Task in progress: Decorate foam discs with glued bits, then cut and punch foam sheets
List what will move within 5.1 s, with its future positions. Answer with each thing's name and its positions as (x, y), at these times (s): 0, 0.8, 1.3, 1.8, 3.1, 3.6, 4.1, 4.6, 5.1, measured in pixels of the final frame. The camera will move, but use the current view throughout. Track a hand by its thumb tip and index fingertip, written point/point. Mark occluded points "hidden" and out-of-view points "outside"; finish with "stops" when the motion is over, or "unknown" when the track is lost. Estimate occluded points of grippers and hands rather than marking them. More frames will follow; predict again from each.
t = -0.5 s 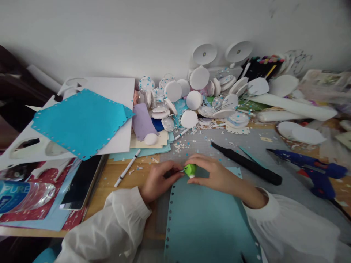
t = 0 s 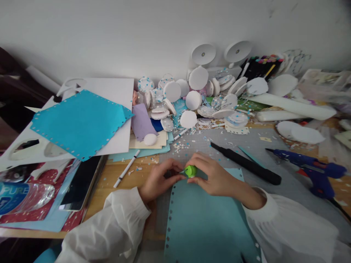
small green craft punch: (191, 172) (188, 176) (188, 176) (192, 174) (193, 173) (193, 175) (192, 176) (194, 172) (197, 168)
left hand: (186, 177)/(183, 170) (196, 190)/(183, 181) (185, 177)/(179, 181) (188, 180)/(182, 181) (186, 177)/(185, 174) (186, 178)/(187, 173) (198, 192)/(192, 172) (195, 190)/(194, 166) (184, 174)/(188, 167)
right hand: (188, 178)/(188, 172) (184, 182)/(186, 176) (185, 186)/(186, 173) (187, 184)/(189, 174) (189, 185)/(189, 172) (188, 185)/(190, 174) (192, 179)/(190, 176) (190, 179)/(191, 172) (194, 178)/(195, 168)

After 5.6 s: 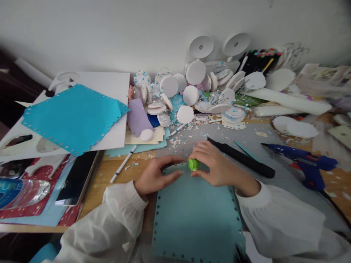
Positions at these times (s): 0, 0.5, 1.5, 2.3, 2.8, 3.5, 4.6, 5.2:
small green craft punch: (194, 165) (192, 169) (193, 171) stops
light blue sheet with punched edges: (197, 212) (198, 219) (191, 221) (191, 220) (183, 221) (183, 221) (180, 223) (180, 222)
left hand: (184, 175)/(185, 162) (198, 184)/(188, 171) (177, 175)/(179, 170) (196, 189)/(187, 172) (172, 170)/(172, 174) (198, 185)/(187, 170) (185, 182)/(180, 173) (193, 192)/(185, 172)
right hand: (189, 172)/(192, 166) (191, 173)/(192, 171) (188, 178)/(192, 171) (188, 176)/(190, 173) (186, 181)/(185, 168) (192, 174)/(192, 171) (189, 183)/(191, 173) (189, 179)/(191, 174)

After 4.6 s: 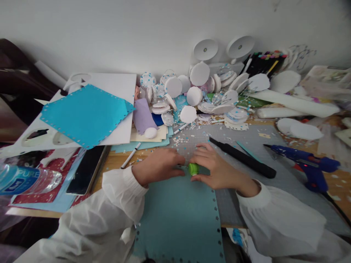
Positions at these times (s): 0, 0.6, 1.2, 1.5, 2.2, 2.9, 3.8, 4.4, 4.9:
small green craft punch: (194, 169) (192, 169) (193, 169) (194, 170) (192, 169) (197, 167) (197, 167) (197, 166) (196, 162)
light blue sheet with punched edges: (179, 215) (179, 214) (173, 213) (173, 213) (173, 213) (172, 212) (168, 212) stops
left hand: (185, 178)/(180, 169) (193, 188)/(185, 168) (177, 176)/(174, 173) (186, 183)/(180, 168) (187, 181)/(182, 170) (198, 184)/(189, 169) (182, 174)/(177, 172) (201, 181)/(190, 168) (187, 172)/(187, 165)
right hand: (189, 178)/(191, 169) (189, 175)/(192, 170) (189, 179)/(191, 169) (190, 177)/(192, 170) (189, 178)/(190, 168) (193, 173)/(194, 169) (193, 175)/(195, 166) (194, 170)/(196, 168) (193, 169)/(194, 162)

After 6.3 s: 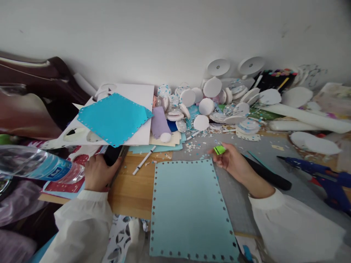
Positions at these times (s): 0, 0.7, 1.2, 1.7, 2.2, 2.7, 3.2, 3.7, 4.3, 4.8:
small green craft punch: (220, 150) (217, 152) (216, 154) (216, 153) (215, 153) (214, 148) (211, 140) stops
light blue sheet with punched edges: (188, 204) (188, 204) (188, 204) (188, 204) (188, 204) (188, 204) (190, 205) (209, 234) (211, 240) (199, 229)
black smartphone: (109, 162) (109, 166) (106, 170) (104, 174) (108, 166) stops
left hand: (121, 158)/(105, 159) (117, 167)/(97, 159) unknown
right hand: (219, 143)/(211, 153) (216, 146)/(211, 154) (215, 147)/(211, 154) (215, 148)/(212, 155) (215, 147)/(210, 155) (210, 151)/(210, 143) (223, 156)/(214, 151) (227, 190)/(222, 196) (206, 172)/(199, 168) (226, 152)/(219, 153)

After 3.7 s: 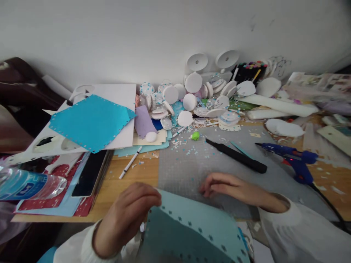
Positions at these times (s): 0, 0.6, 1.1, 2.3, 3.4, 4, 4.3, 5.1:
light blue sheet with punched edges: (193, 228) (195, 233) (184, 225) (188, 213) (191, 216) (188, 214) stops
left hand: (152, 204)/(163, 204) (145, 229)/(160, 224) (150, 199)/(160, 196) (169, 171)/(173, 171) (185, 186)/(185, 170) (174, 191)/(174, 170) (172, 189)/(173, 170) (173, 193)/(168, 172)
right hand: (210, 182)/(207, 188) (190, 167)/(185, 165) (206, 146)/(200, 147) (196, 173)/(190, 171) (195, 181)/(188, 174) (204, 186)/(193, 171) (212, 188)/(201, 171) (212, 188)/(202, 173)

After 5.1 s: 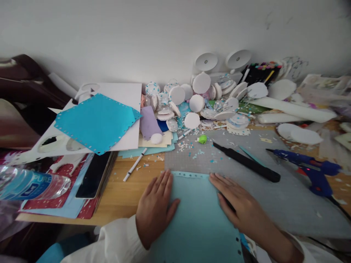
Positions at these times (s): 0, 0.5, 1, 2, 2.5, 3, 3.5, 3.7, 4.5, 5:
light blue sheet with punched edges: (195, 220) (179, 216) (176, 215) (174, 214) (174, 215) (174, 215) (174, 215) (173, 215) (173, 213) (175, 214)
black utility knife: (249, 163) (249, 163) (249, 163) (261, 181) (246, 199) (242, 190) (228, 181) (229, 185) (229, 196) (225, 198)
left hand: (179, 198)/(174, 176) (163, 185)/(167, 170) (195, 211)/(198, 184) (208, 217)/(201, 182) (208, 216)/(196, 179) unknown
right hand: (220, 195)/(209, 179) (212, 207)/(200, 193) (235, 201)/(222, 189) (270, 195)/(261, 179) (251, 209)/(237, 190) (248, 197)/(234, 182) (237, 185)/(221, 175) (237, 191)/(220, 180) (239, 203)/(221, 189) (235, 205)/(218, 190)

